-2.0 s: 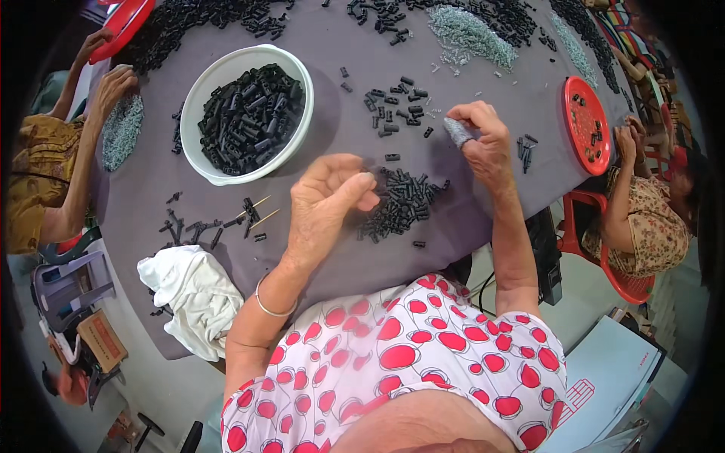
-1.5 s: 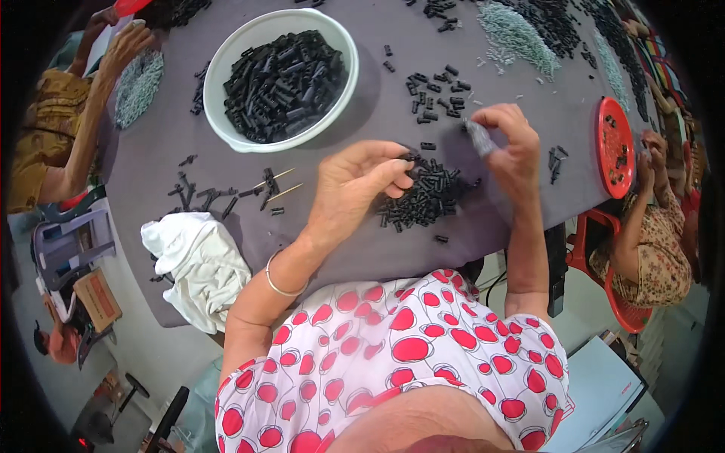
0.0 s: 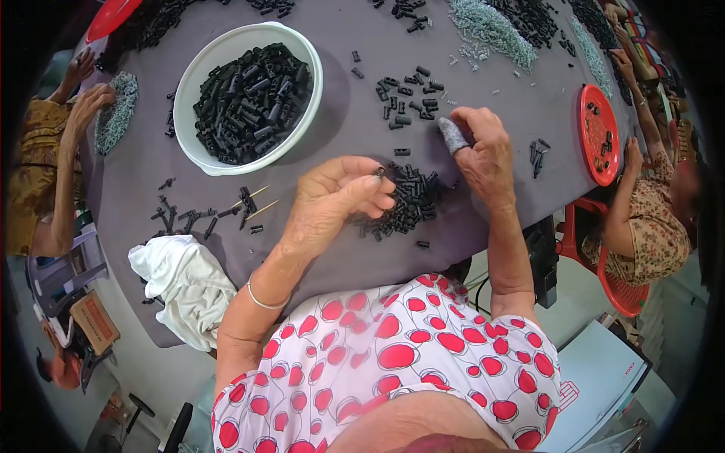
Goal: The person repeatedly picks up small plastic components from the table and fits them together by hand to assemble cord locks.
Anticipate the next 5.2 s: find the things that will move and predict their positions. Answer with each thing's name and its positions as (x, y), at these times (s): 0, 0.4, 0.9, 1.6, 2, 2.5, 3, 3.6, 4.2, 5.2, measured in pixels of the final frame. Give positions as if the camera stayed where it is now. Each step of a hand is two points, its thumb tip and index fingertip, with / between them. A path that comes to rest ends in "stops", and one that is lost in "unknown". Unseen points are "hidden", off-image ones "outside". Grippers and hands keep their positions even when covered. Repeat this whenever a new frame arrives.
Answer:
black cord lock plunger: (381, 172) (381, 170) (394, 176) (393, 182) (389, 184) (378, 176) (374, 165) (384, 177) (375, 171) (379, 183)
black cord lock barrel: (439, 131) (427, 145) (408, 168) (399, 177) (394, 180) (382, 175) (379, 160) (389, 170) (379, 170) (383, 177)
left hand: (368, 180)/(376, 168) (370, 177)/(376, 165) (384, 185)/(390, 175) (383, 187)/(390, 180) (380, 188)/(387, 186) (369, 181)/(375, 179) (363, 168)/(376, 164) (364, 176)/(382, 167) (365, 174)/(375, 174) (370, 175)/(379, 182)
right hand: (448, 131)/(451, 118) (449, 142)/(446, 127) (418, 178)/(414, 157) (424, 194)/(413, 174) (421, 193)/(405, 176) (410, 184)/(392, 170) (390, 187)/(383, 152) (383, 185)/(389, 153) (390, 200)/(382, 154) (382, 202)/(380, 163)

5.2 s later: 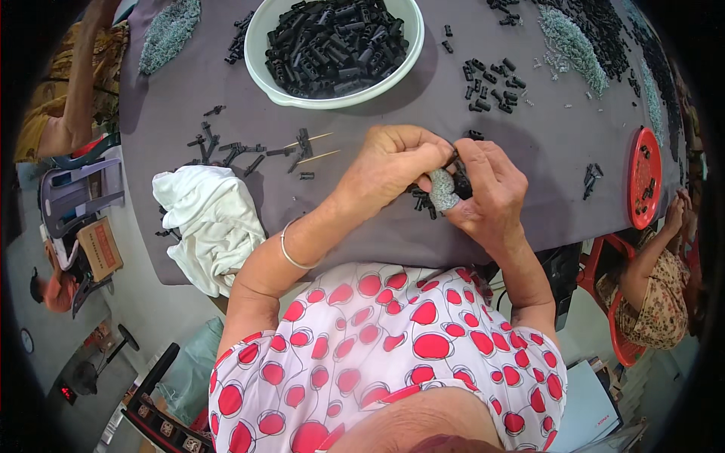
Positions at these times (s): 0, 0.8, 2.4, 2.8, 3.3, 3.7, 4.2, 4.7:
black cord lock plunger: hidden hidden hidden (461, 166) (448, 140) (449, 144) (452, 149) (458, 159)
left hand: (444, 149)/(449, 159) (444, 151)/(451, 159) (446, 164)/(447, 150) (452, 171)/(451, 166) (438, 143)/(441, 149) (431, 150)/(434, 151) (445, 155)/(446, 152) (452, 164)/(450, 155)
right hand: (445, 181)/(457, 140) (438, 177)/(461, 150) (496, 129)/(496, 114) (473, 184)/(475, 164) (504, 129)/(500, 108) (546, 118)/(548, 104) (510, 149)/(508, 129) (487, 182)/(477, 157)

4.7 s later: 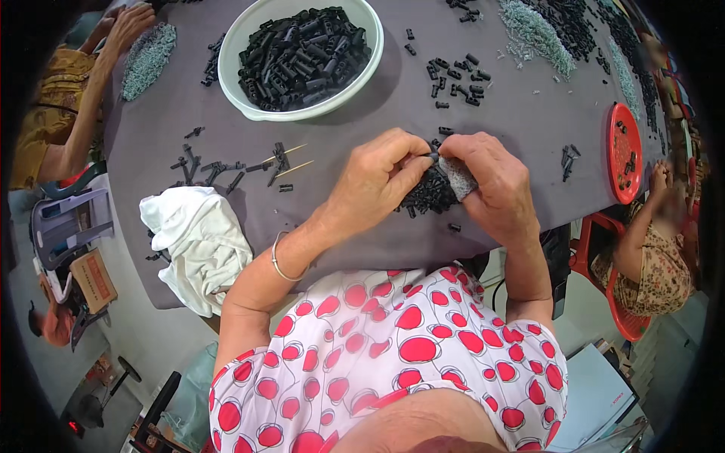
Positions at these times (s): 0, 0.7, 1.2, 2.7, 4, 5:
black cord lock plunger: (431, 156) (435, 154) (423, 148) (432, 150) (416, 147) (421, 153)
black cord lock barrel: (442, 105) (442, 105) (442, 105) (439, 147) (424, 146) (426, 146)
left hand: (425, 162)/(422, 154) (426, 159)/(428, 159) (418, 152)/(419, 154) (423, 158)/(422, 158) (415, 157)/(410, 148) (409, 144)/(426, 146)
right hand: (461, 175)/(448, 150) (460, 172)/(449, 149) (470, 126)/(456, 100) (452, 160)/(452, 138) (438, 158)/(436, 140) (417, 166)/(433, 129)

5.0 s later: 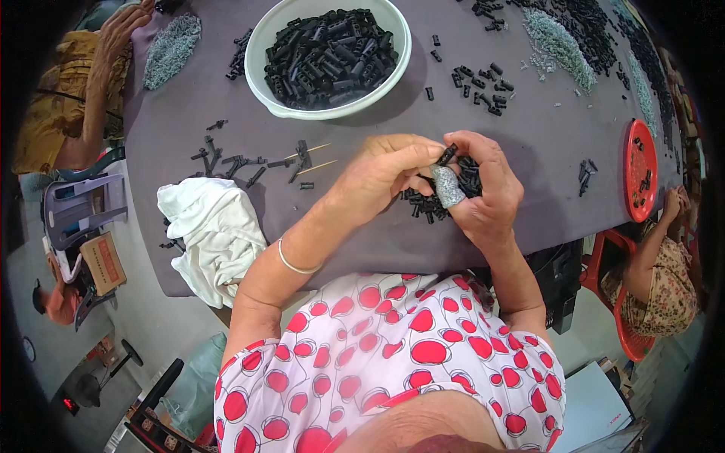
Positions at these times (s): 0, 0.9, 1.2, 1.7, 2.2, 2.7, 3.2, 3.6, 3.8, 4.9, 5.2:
left hand: (432, 150)/(448, 153) (435, 149)/(442, 158) (429, 147)/(437, 153) (419, 143)/(422, 142) (427, 147)/(433, 152) (438, 159)/(440, 158) (350, 83)/(339, 70) (329, 69)/(328, 56) (396, 117)/(402, 104) (423, 156)/(426, 153) (424, 158)/(427, 157)
right hand: (438, 173)/(457, 137) (436, 175)/(445, 137) (443, 167)/(452, 139) (452, 170)/(461, 147) (445, 169)/(460, 152) (433, 174)/(449, 153) (512, 159)/(516, 135) (479, 152)/(474, 128) (478, 148)/(474, 128) (503, 134)/(504, 111) (511, 106)/(506, 85)

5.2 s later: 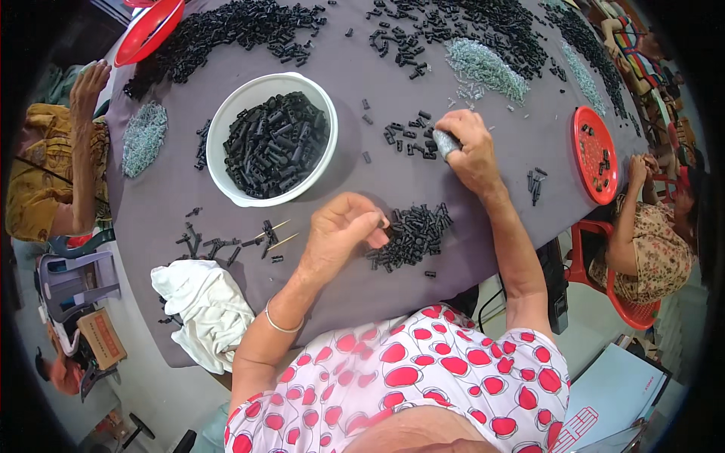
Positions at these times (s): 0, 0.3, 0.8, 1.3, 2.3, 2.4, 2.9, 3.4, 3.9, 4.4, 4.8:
black cord lock plunger: (381, 223) (380, 216) (375, 203) (392, 211) (393, 208) (395, 212) (401, 238) (396, 234) (394, 223) (393, 204) (393, 207)
left hand: (371, 215)/(374, 213) (371, 211)/(375, 202) (369, 206)/(375, 196) (381, 214)/(387, 204) (386, 214)/(386, 196) (387, 217)/(388, 199) (391, 238)/(401, 235) (387, 233)/(395, 231) (382, 223)/(392, 221) (379, 207)/(390, 206) (384, 210)/(390, 208)
right hand: (448, 142)/(438, 124) (447, 162)/(439, 147) (444, 130)/(439, 118) (425, 216)/(413, 195) (425, 227)/(410, 200) (423, 231)/(410, 207) (416, 247)/(405, 230) (447, 155)/(438, 140) (432, 163)/(420, 146) (420, 206)/(413, 191) (421, 215)/(411, 196)

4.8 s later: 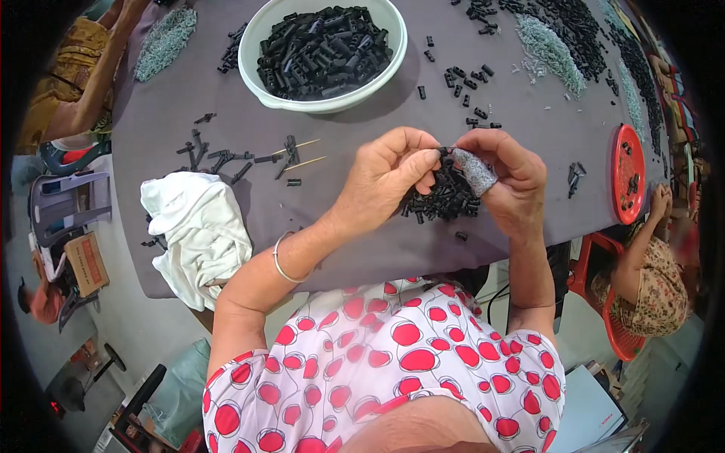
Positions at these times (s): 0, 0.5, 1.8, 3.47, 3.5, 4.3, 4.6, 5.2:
black cord lock plunger: (442, 152) (434, 146) (420, 127) (423, 152) (425, 153) (434, 156) (435, 154) (437, 150)
black cord lock barrel: (450, 151) (440, 145) (427, 123) (425, 147) (426, 149) (440, 152) (478, 132) (444, 146)
left hand: (432, 152)/(437, 153) (426, 150)/(423, 149) (411, 130)/(419, 133) (416, 158)/(416, 162) (416, 160)/(416, 163) (406, 144)/(405, 144) (388, 134)/(395, 126) (415, 144)/(417, 147)
right hand: (468, 169)/(464, 146) (470, 166)/(453, 139) (435, 154)/(434, 113) (427, 184)/(426, 143) (428, 186)/(427, 144) (434, 166)/(445, 143) (466, 141)/(479, 126) (436, 159)/(449, 140)

